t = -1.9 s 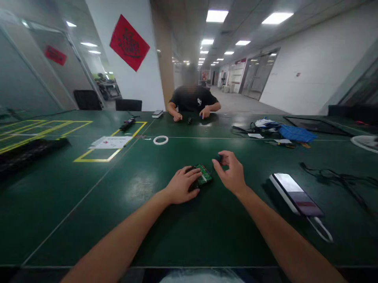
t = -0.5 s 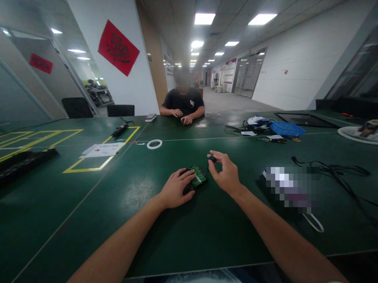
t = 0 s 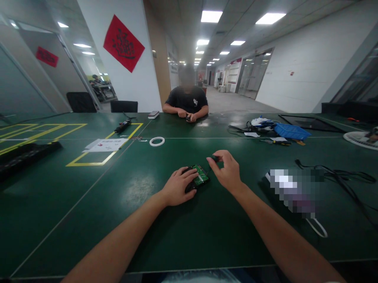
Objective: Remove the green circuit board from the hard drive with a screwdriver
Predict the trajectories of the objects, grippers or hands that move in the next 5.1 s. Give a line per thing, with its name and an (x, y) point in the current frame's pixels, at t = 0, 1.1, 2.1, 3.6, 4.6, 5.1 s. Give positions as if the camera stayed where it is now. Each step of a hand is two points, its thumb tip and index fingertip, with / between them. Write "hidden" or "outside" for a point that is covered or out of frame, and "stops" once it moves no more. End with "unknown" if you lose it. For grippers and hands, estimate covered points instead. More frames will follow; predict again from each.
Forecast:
screwdriver with dark green handle: (213, 161) (213, 160) (210, 160) (211, 161) (182, 150) (219, 151)
right hand: (212, 160)/(214, 155) (211, 162)/(212, 154) (210, 162)/(212, 154) (210, 163)/(210, 153) (182, 156)/(182, 149) (217, 155)/(216, 147)

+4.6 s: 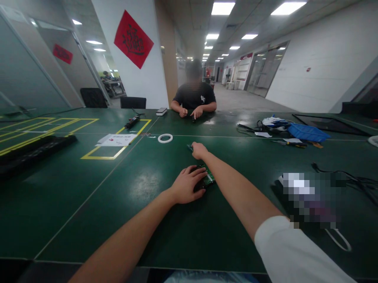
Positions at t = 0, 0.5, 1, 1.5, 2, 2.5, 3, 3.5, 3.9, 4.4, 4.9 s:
black hard drive: (200, 178) (203, 178) (203, 176) (199, 173) stops
screwdriver with dark green handle: (191, 149) (231, 151) (244, 163) (235, 168) (217, 176) (215, 176) (216, 173) (215, 174) (218, 171) (214, 174) (231, 158)
left hand: (204, 192)/(209, 172) (206, 196)/(211, 175) (201, 193)/(201, 163) (202, 177)/(203, 179) (201, 182)/(203, 177) (202, 187)/(206, 177) (203, 187)/(205, 175) (202, 188)/(206, 176) (202, 188)/(205, 176) (202, 188)/(205, 175) (203, 186)/(201, 166)
right hand: (191, 155)/(192, 147) (230, 156)/(227, 147) (235, 163)/(241, 167) (231, 169)/(232, 170) (213, 177)/(212, 175) (210, 177)/(211, 177) (209, 174)/(211, 175) (209, 174)/(212, 175) (213, 172)/(214, 173) (210, 175)/(212, 176) (227, 155)/(224, 157)

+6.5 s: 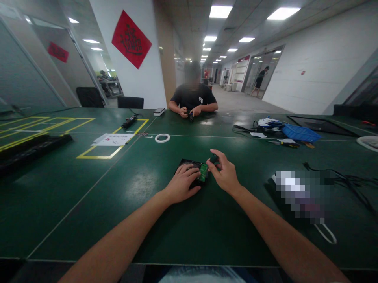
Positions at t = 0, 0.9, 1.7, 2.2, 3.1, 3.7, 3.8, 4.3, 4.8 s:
right hand: (209, 163)/(211, 149) (209, 161)/(211, 148) (210, 161)/(214, 149) (211, 160)/(214, 150) (213, 162)/(215, 153) (214, 159)/(218, 152) (215, 159)/(219, 152) (214, 159)/(218, 152) (213, 160)/(216, 153)

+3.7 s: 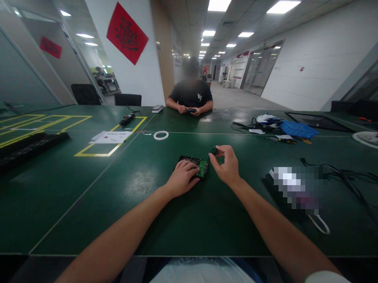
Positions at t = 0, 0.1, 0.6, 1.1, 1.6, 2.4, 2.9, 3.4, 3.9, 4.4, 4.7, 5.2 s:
screwdriver with dark green handle: (213, 153) (215, 153) (215, 155) (213, 154) (213, 156) (212, 158) (232, 156) (225, 161) (211, 162) (209, 163) (216, 160) (209, 162)
left hand: (199, 178)/(202, 171) (199, 178)/(202, 171) (198, 179)/(202, 171) (198, 179)/(202, 171) (198, 179)/(202, 170) (197, 179)/(203, 171) (210, 180)/(203, 169) (198, 179)/(201, 171) (197, 174)/(199, 166) stops
right hand: (213, 155)/(217, 148) (214, 155)/(218, 148) (214, 155)/(217, 148) (212, 156)/(215, 149) (212, 156)/(214, 149) (206, 159)/(209, 155) (229, 155)/(230, 157) (222, 162)/(224, 162) (205, 164)/(204, 162) (203, 163)/(202, 162) (210, 161)/(210, 161) (203, 163)/(203, 163)

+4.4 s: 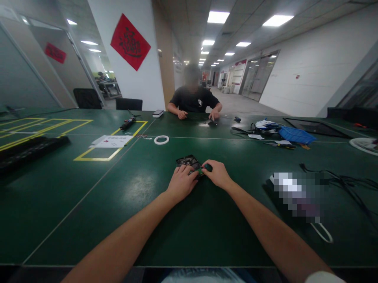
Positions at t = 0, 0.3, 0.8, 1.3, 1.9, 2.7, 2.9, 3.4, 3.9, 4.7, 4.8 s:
black hard drive: (190, 167) (191, 167) (190, 167) (190, 167) (199, 171) (199, 171) (200, 172) (199, 171) (199, 171) (214, 165) (210, 165)
green circuit board: (200, 171) (201, 171) (200, 171) (200, 172) (203, 177) (205, 177) (205, 178) (205, 178) (205, 178) hidden hidden
screwdriver with dark green handle: (209, 168) (216, 166) (209, 168) (217, 170) (225, 178) (227, 162) (223, 164) (222, 163) (227, 161) (238, 178) (236, 178)
left hand: (197, 180)/(199, 172) (197, 180)/(200, 173) (197, 179)/(200, 173) (196, 180)/(199, 173) (199, 185)/(204, 178) (199, 185)/(206, 177) (199, 185)/(205, 177) (198, 185)/(205, 177) (199, 186)/(205, 175) (220, 174)/(208, 152) (215, 177)/(208, 153)
right hand: (203, 169)/(202, 168) (210, 166)/(210, 167) (204, 169)/(203, 169) (202, 170)/(204, 168) (209, 174)/(213, 174) (229, 151)/(225, 161) (224, 152)/(221, 162) (225, 151)/(221, 160) (229, 148)/(223, 158) (227, 174)/(230, 169) (225, 175)/(227, 168)

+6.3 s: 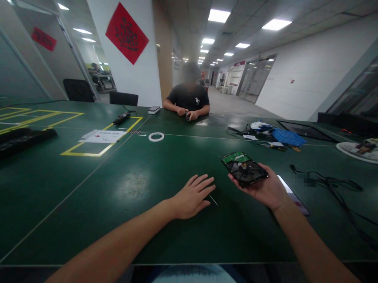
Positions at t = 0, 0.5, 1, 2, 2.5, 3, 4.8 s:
black hard drive: (244, 169) (274, 155) (276, 159) (275, 157) (276, 156) (277, 155) (187, 170)
green circuit board: (235, 159) (267, 150) (268, 152) (269, 150) (260, 154) (253, 157) (247, 157)
screwdriver with dark green handle: (210, 196) (201, 190) (199, 181) (199, 185) (198, 184) (198, 184) (167, 161)
left hand: (208, 202)/(217, 186) (201, 191)/(205, 188) (201, 184)/(201, 181) (199, 186)/(199, 185) (198, 186)/(198, 185) (198, 186)/(199, 185) (173, 168)/(170, 153)
right hand: (256, 162)/(238, 163) (282, 149)/(271, 149) (283, 152)/(274, 151) (280, 152)/(275, 154) unknown

